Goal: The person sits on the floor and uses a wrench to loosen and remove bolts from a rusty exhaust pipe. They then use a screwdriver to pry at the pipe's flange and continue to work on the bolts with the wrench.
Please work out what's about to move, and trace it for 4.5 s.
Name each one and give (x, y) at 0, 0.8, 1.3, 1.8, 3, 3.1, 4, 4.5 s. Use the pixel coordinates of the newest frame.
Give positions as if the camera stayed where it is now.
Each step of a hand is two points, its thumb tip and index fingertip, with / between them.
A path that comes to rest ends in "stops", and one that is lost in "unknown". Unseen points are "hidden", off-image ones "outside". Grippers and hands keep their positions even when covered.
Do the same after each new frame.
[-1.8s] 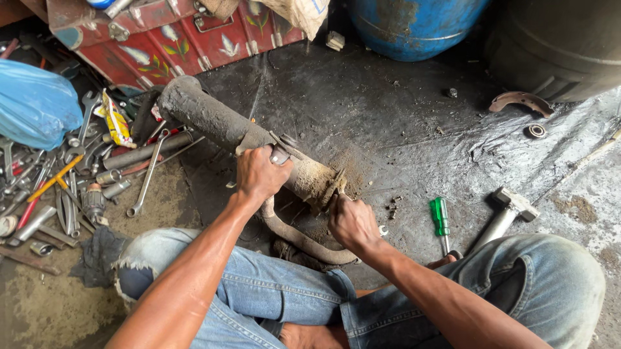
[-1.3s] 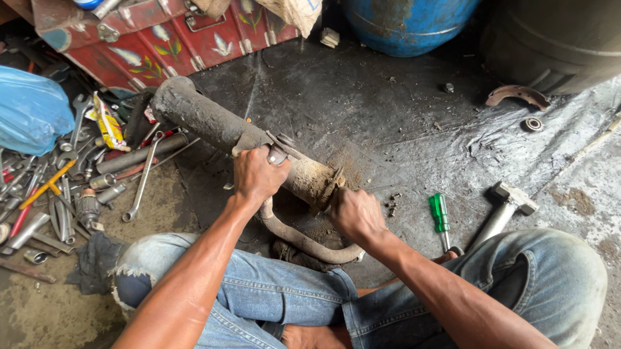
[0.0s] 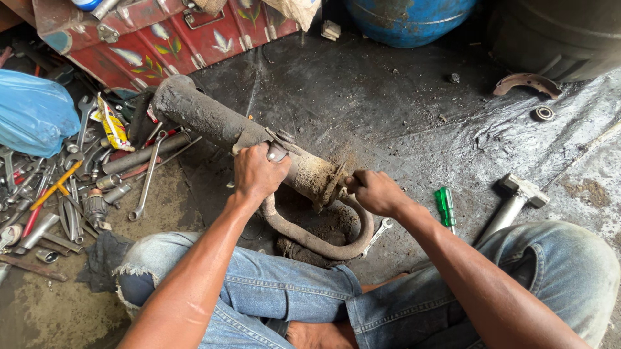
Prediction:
right hand: (347, 178)/(353, 193) (348, 182)/(347, 194) (362, 162)/(356, 168) (346, 178)/(349, 188) (356, 184)/(353, 196) (347, 174)/(340, 184) (352, 176)/(349, 192) (354, 171)/(349, 181)

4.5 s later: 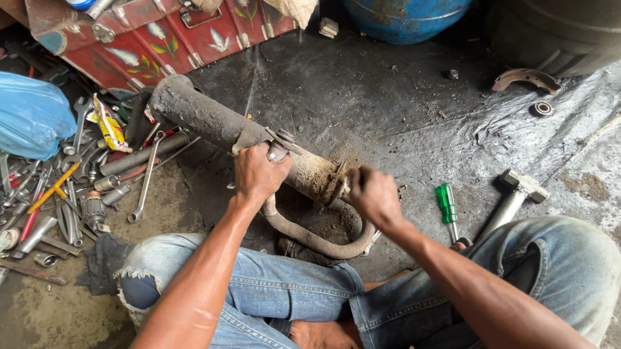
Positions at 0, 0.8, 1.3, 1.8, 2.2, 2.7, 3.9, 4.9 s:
rusty exhaust pipe with muffler: (288, 164) (289, 161) (289, 161) (289, 162) (290, 162) (287, 163) (290, 162) (276, 158)
right hand: (356, 168)/(350, 178) (350, 172)/(351, 172) (352, 183)/(346, 185) (376, 149)/(369, 160) (351, 174)/(351, 195) (366, 168)/(358, 181) (349, 177)/(347, 193) (332, 203)/(324, 199)

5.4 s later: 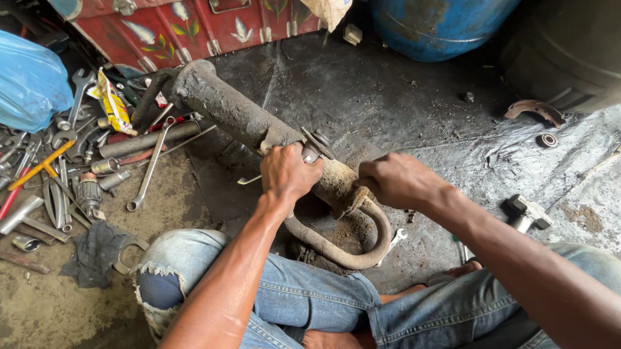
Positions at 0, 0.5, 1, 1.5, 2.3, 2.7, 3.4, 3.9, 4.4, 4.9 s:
flat metal scraper blade: hidden hidden (363, 164) (357, 161) (360, 174) (363, 180) hidden hidden hidden (349, 197)
right hand: (370, 179)/(372, 187) (361, 164)/(360, 168) (365, 162)/(363, 163) (356, 158)/(349, 158) (383, 170)/(358, 168) (384, 162)/(358, 166) (384, 159)/(360, 164) (367, 155)/(360, 164) (374, 156)/(357, 157) (360, 202)/(346, 190)

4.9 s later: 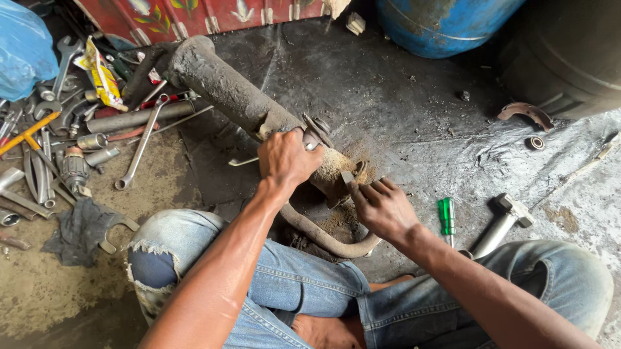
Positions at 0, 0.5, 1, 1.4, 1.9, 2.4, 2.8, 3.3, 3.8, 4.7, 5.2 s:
rusty exhaust pipe with muffler: (292, 134) (291, 133) (290, 132) (296, 131) (316, 125) (307, 154) (301, 155) (291, 152) (286, 150) stops
long silver ring wrench: (269, 156) (269, 156) (268, 154) (260, 150) (355, 111) (306, 163) (362, 168) (383, 179) (374, 181) (380, 162) (380, 153)
flat metal scraper blade: (350, 184) (366, 154) (393, 147) (394, 169) (415, 166) stops
left hand: (312, 147)/(301, 156) (312, 148)/(301, 154) (311, 145)/(299, 154) (314, 140)/(302, 148) (369, 107)/(362, 91) (353, 116)/(338, 131) (351, 107)/(359, 120) (347, 159)/(345, 154) (337, 185)/(314, 112) (329, 192)/(326, 157) (314, 178)/(324, 166)
right hand: (359, 190)/(347, 177) (359, 158)/(361, 166) (398, 148)/(395, 153) (388, 170)/(387, 163) (384, 166)/(378, 161) (301, 250)/(311, 244) (391, 224)/(378, 223) (378, 180)/(374, 178) (372, 183)/(369, 180) (371, 165)/(364, 162) (376, 152)/(364, 155)

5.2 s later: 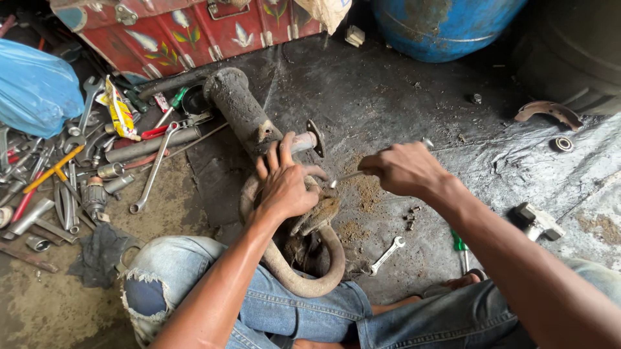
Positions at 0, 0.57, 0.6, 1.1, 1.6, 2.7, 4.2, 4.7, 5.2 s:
long silver ring wrench: (378, 166) (356, 149) (355, 149) (363, 155) (360, 156) (363, 162) (366, 158) (368, 165) (364, 163)
left hand: (312, 195)/(321, 182) (313, 194)/(316, 190) (314, 194)/(316, 190) (322, 192)/(314, 205) (319, 193)/(308, 207) (323, 202)/(315, 204) (324, 210)/(313, 209) (330, 209)/(314, 206) (328, 209)/(320, 198)
right hand: (374, 165)/(363, 168) (353, 164)/(358, 163) (351, 164)/(357, 163) (335, 178)/(353, 178) (342, 181)/(350, 184) (334, 143)/(353, 147) (333, 180)/(364, 182) (346, 175)/(363, 186) (341, 143)/(365, 154)

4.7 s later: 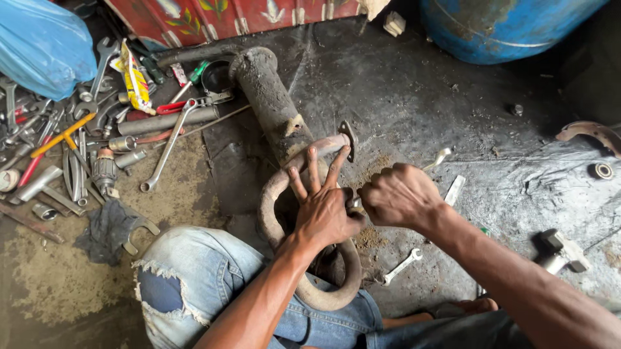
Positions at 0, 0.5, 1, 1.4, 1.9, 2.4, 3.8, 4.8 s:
long silver ring wrench: (401, 179) (400, 179) (392, 185) (383, 197) (396, 170) (379, 167) (379, 168) (401, 176)
left hand: (354, 221)/(337, 216) (353, 221)/(345, 208) (347, 220)/(341, 209) (346, 227)/(344, 212) (347, 228)/(334, 219) (349, 227)/(332, 221) (351, 225)/(338, 210) (342, 227)/(340, 211)
right hand: (375, 187)/(393, 201) (378, 155)/(402, 170) (386, 143)/(385, 151) (362, 198)/(364, 192) (380, 200)/(367, 197) (373, 196)/(377, 195) (371, 203)/(365, 201) (371, 199)/(364, 203)

